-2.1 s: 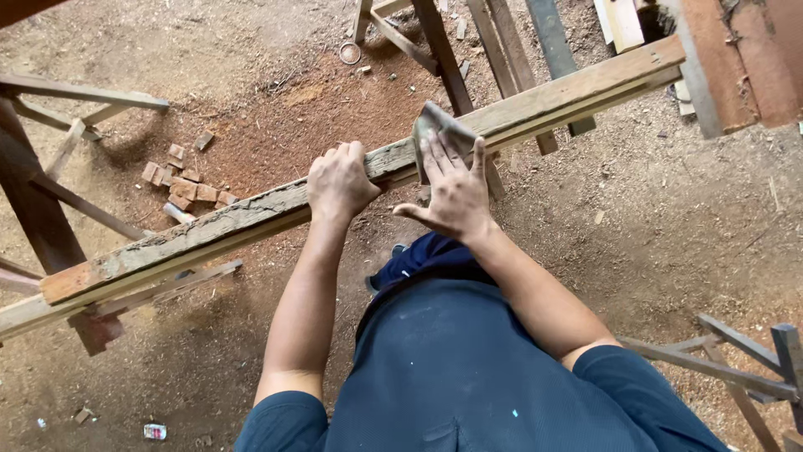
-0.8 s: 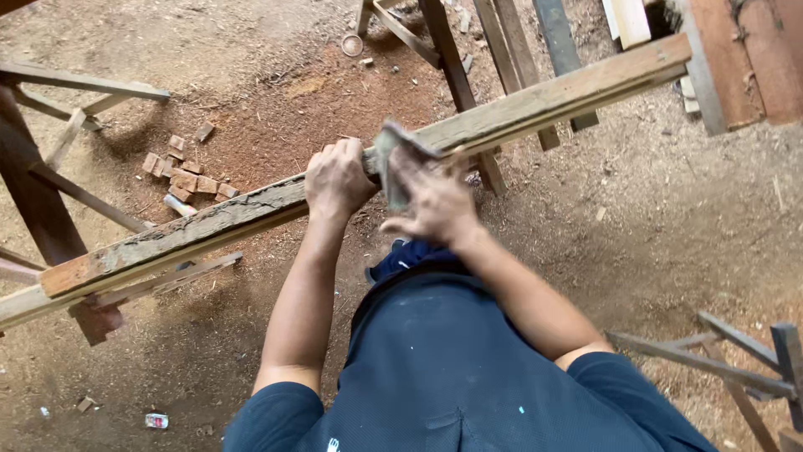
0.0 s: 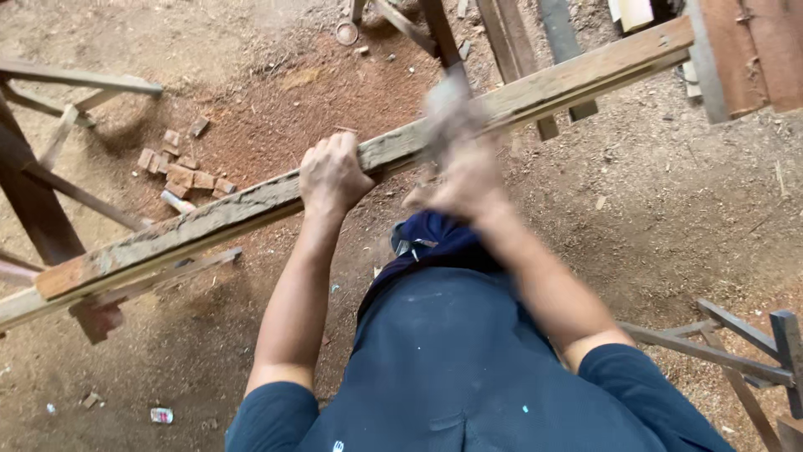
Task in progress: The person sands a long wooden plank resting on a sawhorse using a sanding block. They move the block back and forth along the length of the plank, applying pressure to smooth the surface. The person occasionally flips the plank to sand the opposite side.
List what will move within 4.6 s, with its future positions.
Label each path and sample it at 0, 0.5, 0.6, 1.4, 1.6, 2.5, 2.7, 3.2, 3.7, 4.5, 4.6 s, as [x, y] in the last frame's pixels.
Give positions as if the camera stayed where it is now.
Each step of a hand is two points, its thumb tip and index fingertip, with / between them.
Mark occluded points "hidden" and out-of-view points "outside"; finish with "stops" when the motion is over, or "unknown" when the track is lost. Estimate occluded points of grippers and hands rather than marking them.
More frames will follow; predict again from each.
folded sandpaper: [449, 113] [509, 95] [455, 124] [468, 108] [441, 121] [481, 113] [382, 141] [349, 153] [361, 157] [379, 153] [374, 151]
left hand: [360, 157]/[351, 153] [404, 186]/[367, 130] [427, 192]/[386, 109] [559, 148]/[482, 109] [517, 155]/[453, 118] [549, 158]/[486, 112] [466, 147]/[398, 131] [435, 146]/[370, 137] [449, 160]/[381, 142] [399, 159]/[395, 154] [381, 155]/[381, 154]
right hand: [416, 187]/[461, 99] [456, 174]/[500, 90] [433, 210]/[450, 121] [535, 74]/[536, 76] [536, 69]/[535, 63] [534, 61]/[530, 67] [534, 63]/[530, 65] [534, 60]/[532, 60] stops

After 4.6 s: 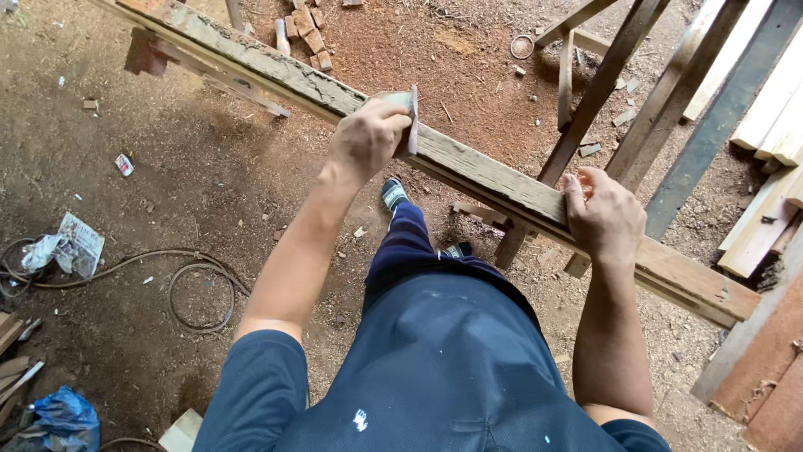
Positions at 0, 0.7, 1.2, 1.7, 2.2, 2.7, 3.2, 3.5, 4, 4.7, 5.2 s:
folded sandpaper: [401, 116] [408, 115] [404, 99] [406, 125] [413, 127] [425, 107] [351, 104] [354, 102] [384, 109] [443, 136] [441, 149]
left hand: [402, 123]/[405, 124] [410, 112]/[403, 114] [416, 81]/[411, 96] [411, 121]/[406, 113] [411, 114]/[415, 116] [427, 98]/[421, 97] [363, 97]/[377, 110] [370, 97]/[378, 99] [374, 92]/[374, 87] [465, 173]/[452, 125] [472, 184]/[457, 145]
right hand: [571, 176]/[581, 173] [551, 189]/[571, 191] [551, 192]/[573, 183] [546, 192]/[572, 180] [551, 190]/[573, 194] [554, 191]/[578, 192] [560, 189]/[580, 189] [560, 188]/[578, 187] [558, 188]/[581, 184] [559, 188]/[576, 184] [567, 181]/[576, 186]

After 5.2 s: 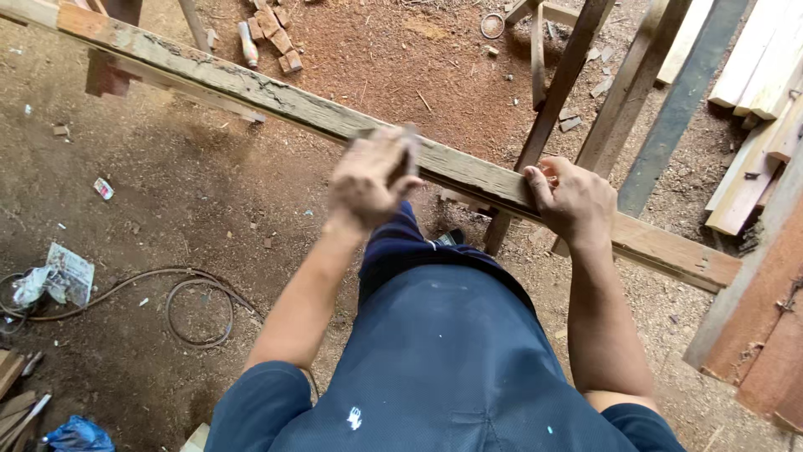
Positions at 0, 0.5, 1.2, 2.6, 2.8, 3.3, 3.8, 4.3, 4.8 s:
folded sandpaper: [395, 148] [376, 146] [414, 174] [429, 188] [337, 159] [341, 154] [409, 184] [417, 180] [448, 195]
left hand: [429, 182]/[414, 142] [421, 182]/[397, 146] [474, 222]/[450, 159] [461, 250]/[460, 183] [412, 205]/[378, 136] [386, 197]/[368, 134] [441, 235]/[438, 167] [455, 246]/[448, 169] [476, 269]/[479, 184]
right hand: [529, 168]/[540, 171] [531, 169]/[547, 166] [492, 211]/[518, 190] [488, 215]/[521, 210] [483, 219]/[519, 209] [473, 219]/[512, 204] [487, 213]/[514, 181] [487, 207]/[514, 175] [479, 195]/[508, 196]

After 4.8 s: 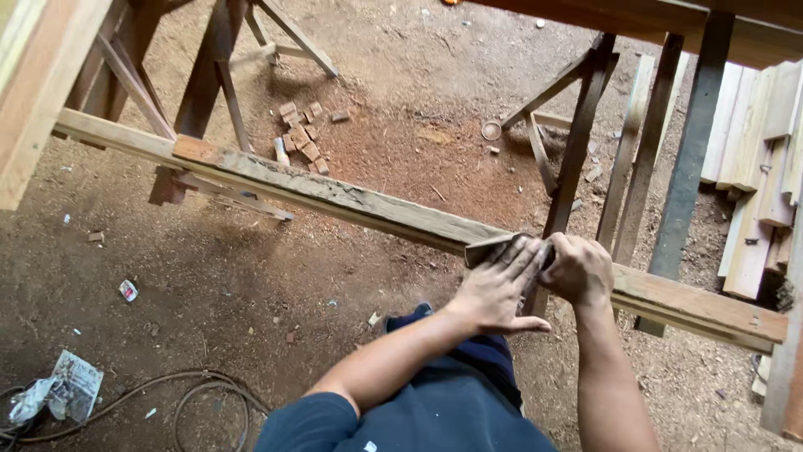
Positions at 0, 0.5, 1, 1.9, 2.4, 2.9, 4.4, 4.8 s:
folded sandpaper: [504, 252] [436, 226] [366, 206] [468, 241] [463, 242] [431, 226] [440, 238] [503, 253]
left hand: [539, 320]/[532, 242] [493, 278]/[467, 214] [440, 236]/[392, 181] [508, 296]/[484, 222] [513, 301]/[484, 219] [490, 280]/[449, 209] [485, 283]/[462, 221] [542, 320]/[526, 243]
right hand: [525, 256]/[553, 255] [521, 269]/[557, 256] [522, 268]/[557, 259] [525, 261]/[561, 253] [529, 264]/[566, 255] [544, 269]/[577, 260] stops

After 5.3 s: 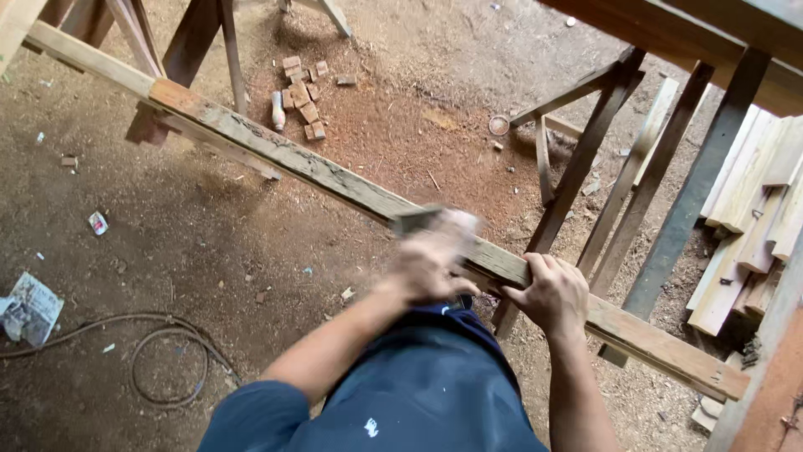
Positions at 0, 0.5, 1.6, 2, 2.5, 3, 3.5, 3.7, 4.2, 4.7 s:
folded sandpaper: [434, 227] [320, 187] [352, 200] [387, 207] [419, 228] [393, 206] [332, 186] [402, 219] [363, 190] [315, 165]
left hand: [474, 290]/[461, 223] [375, 231]/[348, 171] [364, 276]/[378, 204] [407, 271]/[405, 202] [429, 300]/[436, 225] [416, 272]/[410, 197] [377, 235]/[354, 176] [407, 279]/[417, 214] [386, 248]/[381, 180] [342, 209]/[326, 145]
right hand: [497, 285]/[527, 267] [473, 284]/[499, 238] [414, 252]/[440, 231] [433, 244]/[453, 233] [458, 268]/[475, 236] [459, 265]/[475, 232] [433, 257]/[462, 233] [443, 258]/[463, 224] [385, 236]/[409, 180] [333, 181]/[358, 165]

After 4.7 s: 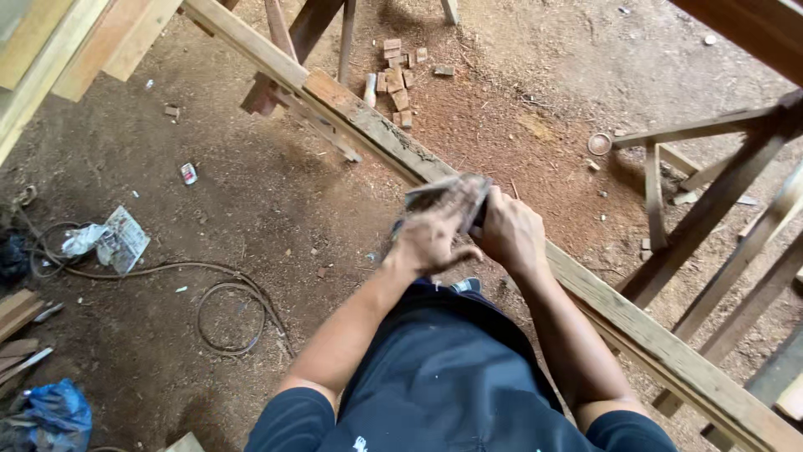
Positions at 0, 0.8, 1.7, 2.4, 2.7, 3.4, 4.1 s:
folded sandpaper: [449, 197] [459, 195] [456, 216] [360, 150] [384, 144] [421, 171] [420, 164]
left hand: [474, 253]/[461, 176] [506, 253]/[473, 174] [505, 253]/[476, 183] [431, 191]/[391, 131] [443, 178]/[407, 122] [466, 201]/[431, 155] [462, 191]/[432, 140]
right hand: [458, 213]/[487, 202] [466, 229]/[488, 195] [477, 235]/[494, 198] [454, 220]/[462, 165] [448, 226]/[449, 165] [459, 210]/[456, 166] [460, 211]/[461, 172]

